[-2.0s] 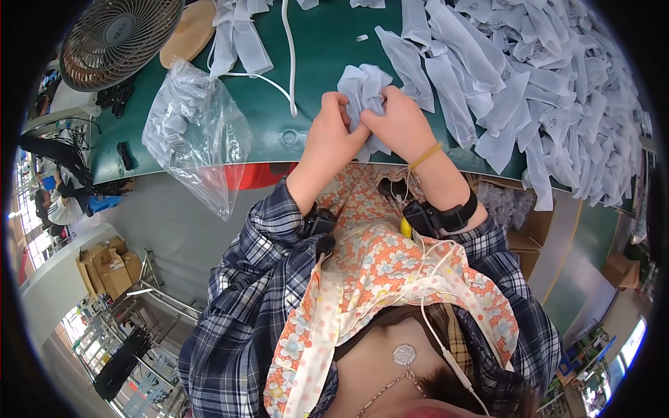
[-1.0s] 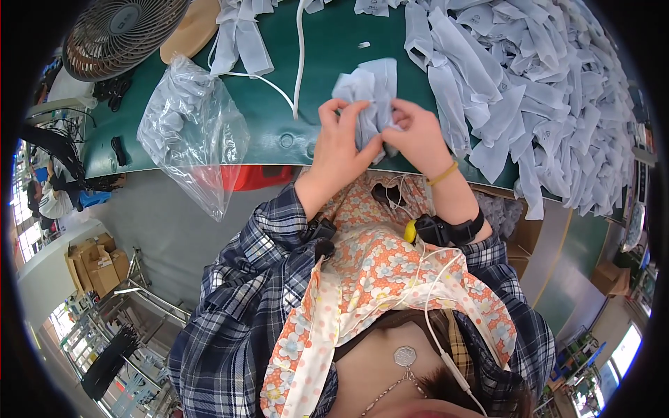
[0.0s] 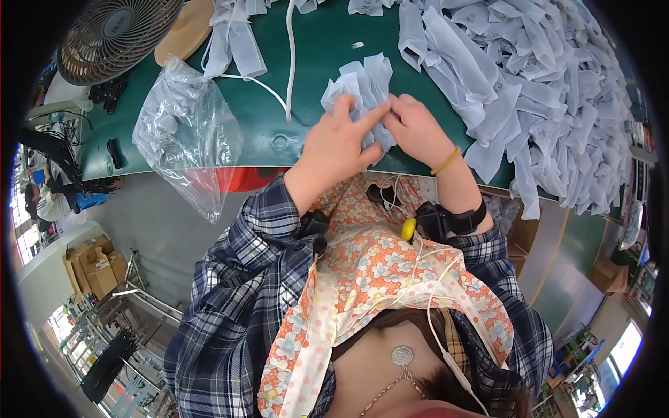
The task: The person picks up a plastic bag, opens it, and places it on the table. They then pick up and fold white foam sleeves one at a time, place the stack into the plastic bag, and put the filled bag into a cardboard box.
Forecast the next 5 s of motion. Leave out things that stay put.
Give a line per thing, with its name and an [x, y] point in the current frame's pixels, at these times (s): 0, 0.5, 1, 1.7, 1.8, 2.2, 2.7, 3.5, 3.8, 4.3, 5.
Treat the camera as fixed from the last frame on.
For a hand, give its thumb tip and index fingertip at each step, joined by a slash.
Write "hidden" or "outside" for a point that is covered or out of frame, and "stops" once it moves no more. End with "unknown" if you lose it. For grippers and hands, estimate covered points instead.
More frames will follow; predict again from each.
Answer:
clear plastic bag: [187, 131] [187, 131] [187, 131] [187, 131] [187, 131] [187, 131] [187, 131] [170, 127] [173, 125] [183, 138] [186, 141]
stack of white foam sleeves: [362, 101] [361, 100] [360, 101] [353, 96] [358, 101] [379, 120] [364, 105] [169, 127] [165, 117] hidden hidden
left hand: [372, 144]/[382, 108] [372, 148]/[383, 111] [372, 145]/[384, 108] [339, 149]/[342, 118] [347, 143]/[364, 108] [363, 145]/[379, 90] [363, 146]/[358, 105] [193, 157]/[190, 158] [197, 163]/[188, 166] [223, 205]/[222, 220] [348, 165]/[340, 160]
right hand: [382, 116]/[384, 105] [460, 37]/[464, 33] [419, 103]/[430, 86] [363, 142]/[375, 80] [382, 148]/[369, 86] [391, 146]/[366, 109] [394, 134]/[368, 99] [179, 147]/[177, 115] [160, 138]/[157, 106] [180, 157]/[164, 139] [405, 94]/[424, 78]

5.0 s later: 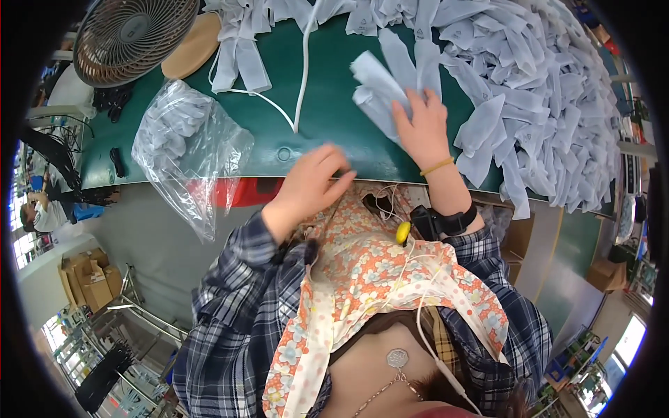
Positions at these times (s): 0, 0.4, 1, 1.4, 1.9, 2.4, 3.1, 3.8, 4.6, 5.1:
stack of white foam sleeves: [382, 97] [378, 126] [365, 123] [365, 121] [369, 116] [370, 116] [375, 117] [363, 114] [378, 135] [378, 134]
left hand: [348, 175]/[341, 170] [365, 142]/[361, 128] [364, 145]/[346, 124] [375, 154]/[371, 125] [378, 155]/[381, 124] [377, 155]/[384, 125] [379, 153]/[392, 122] [347, 155]/[345, 136] [353, 155]/[375, 103] [358, 157]/[374, 107]
right hand: [399, 109]/[417, 93] [432, 115]/[443, 113] [376, 158]/[384, 131] [416, 135]/[422, 112] [387, 141]/[392, 127] [417, 90]/[423, 72] [449, 92]/[455, 72] [370, 147]/[393, 101] [388, 170]/[373, 139] [391, 163]/[372, 133]

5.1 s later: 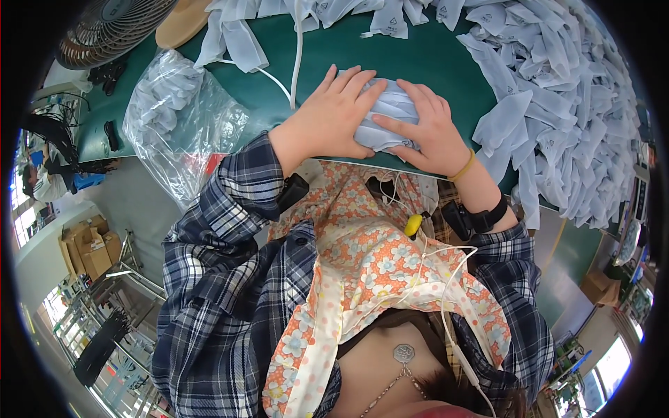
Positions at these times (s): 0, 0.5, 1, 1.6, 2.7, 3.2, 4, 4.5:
clear plastic bag: [183, 121] [183, 121] [183, 121] [172, 118] [208, 100] [186, 115] stops
stack of white foam sleeves: [385, 115] [383, 118] [377, 114] [221, 138] hidden hidden hidden hidden
stack of white foam sleeves: hidden hidden hidden hidden hidden hidden [411, 94] [370, 106]
left hand: [362, 138]/[383, 85] [366, 135]/[381, 91] [369, 140]/[371, 95] [191, 153]/[187, 145] [185, 63]/[176, 46] [296, 182]/[300, 167] [379, 128]/[393, 119] [354, 122]/[356, 104]
right hand: [396, 147]/[378, 114] [394, 142]/[376, 106] [396, 131]/[376, 101] [253, 147]/[232, 126] [272, 163]/[257, 158] outside [422, 109]/[431, 76] [464, 133]/[463, 118]

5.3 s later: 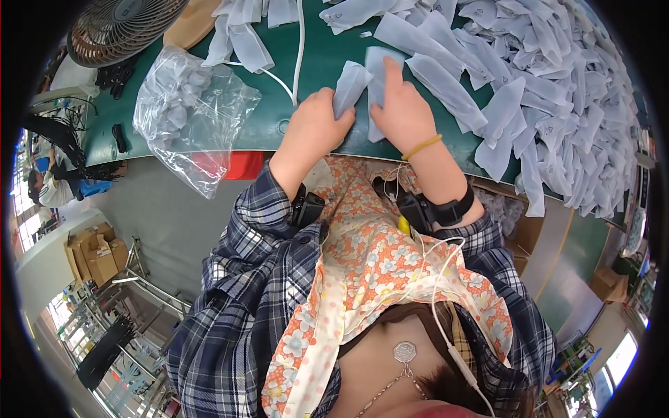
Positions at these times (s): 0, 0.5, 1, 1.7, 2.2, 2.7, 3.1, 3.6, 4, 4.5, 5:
stack of white foam sleeves: [350, 92] [364, 96] [365, 97] [371, 92] [371, 92] [376, 89] [374, 93] [362, 82] [374, 94] [382, 106] [385, 116]
left hand: [353, 111]/[330, 103] [376, 125]/[353, 86] [376, 128]/[355, 85] [378, 127]/[387, 96] [376, 128]/[391, 102] [371, 124]/[396, 97] [358, 122]/[357, 95] [342, 123]/[337, 114] [357, 121]/[384, 66] [364, 136]/[385, 72] [368, 138]/[382, 85]
right hand: [373, 104]/[391, 66] [382, 134]/[375, 104] [444, 108]/[444, 85] [395, 96]/[403, 68] [421, 100]/[425, 91] [461, 64]/[465, 52] [399, 107]/[411, 84] [360, 133]/[382, 70] [399, 144]/[376, 89] [399, 149]/[377, 100] [403, 138]/[375, 104]

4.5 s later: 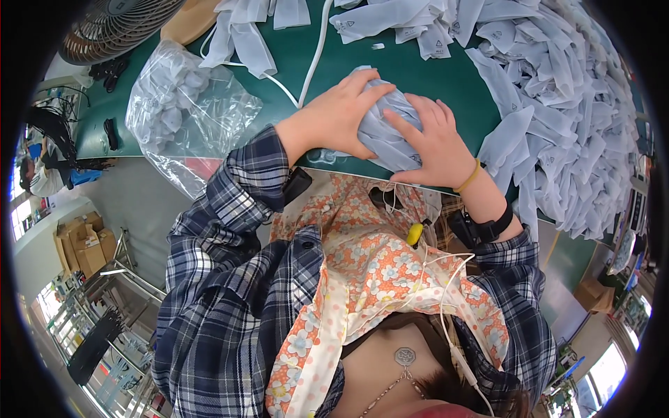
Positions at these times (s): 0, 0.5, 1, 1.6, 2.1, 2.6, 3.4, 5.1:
clear plastic bag: [189, 114] [189, 114] [189, 114] [180, 108] [183, 107] [174, 112] stops
stack of white foam sleeves: [388, 123] [390, 133] [389, 124] [204, 109] hidden hidden hidden hidden
stack of white foam sleeves: hidden hidden hidden hidden hidden hidden [392, 98] [340, 112]
left hand: [367, 151]/[395, 88] [370, 154]/[390, 101] [326, 170]/[314, 138] [213, 146]/[205, 141] [230, 152]/[232, 153] [233, 185]/[236, 192] [354, 162]/[342, 161] [333, 119]/[315, 106]
right hand: [401, 167]/[385, 118] [406, 156]/[382, 121] [419, 156]/[401, 117] [233, 138]/[208, 115] [196, 134]/[187, 99] [324, 131]/[311, 125] [395, 58]/[399, 39] [339, 131]/[362, 87]

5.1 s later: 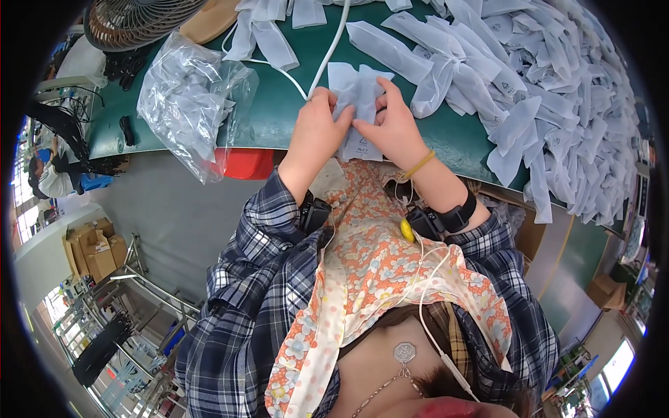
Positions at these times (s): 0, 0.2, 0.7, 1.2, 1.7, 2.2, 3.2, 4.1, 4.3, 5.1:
stack of white foam sleeves: [355, 104] [354, 97] [354, 94] [354, 94] [356, 90] [360, 95] [363, 96] [357, 94] [359, 94] [394, 112]
left hand: [350, 110]/[332, 98] [355, 115]/[336, 91] [364, 125]/[344, 91] [365, 128]/[347, 91] [368, 124]/[363, 92] [369, 120]/[368, 100] [380, 132]/[383, 102] [337, 135]/[341, 127] [356, 144]/[357, 133] [377, 135]/[391, 84]
right hand: [356, 122]/[376, 80] [361, 114]/[375, 79] [418, 67]/[426, 55] [399, 91]/[411, 68] [368, 117]/[371, 98] [424, 111]/[437, 93] [452, 57]/[461, 30] [355, 131]/[384, 70] [367, 137]/[380, 71] [412, 139]/[389, 102]

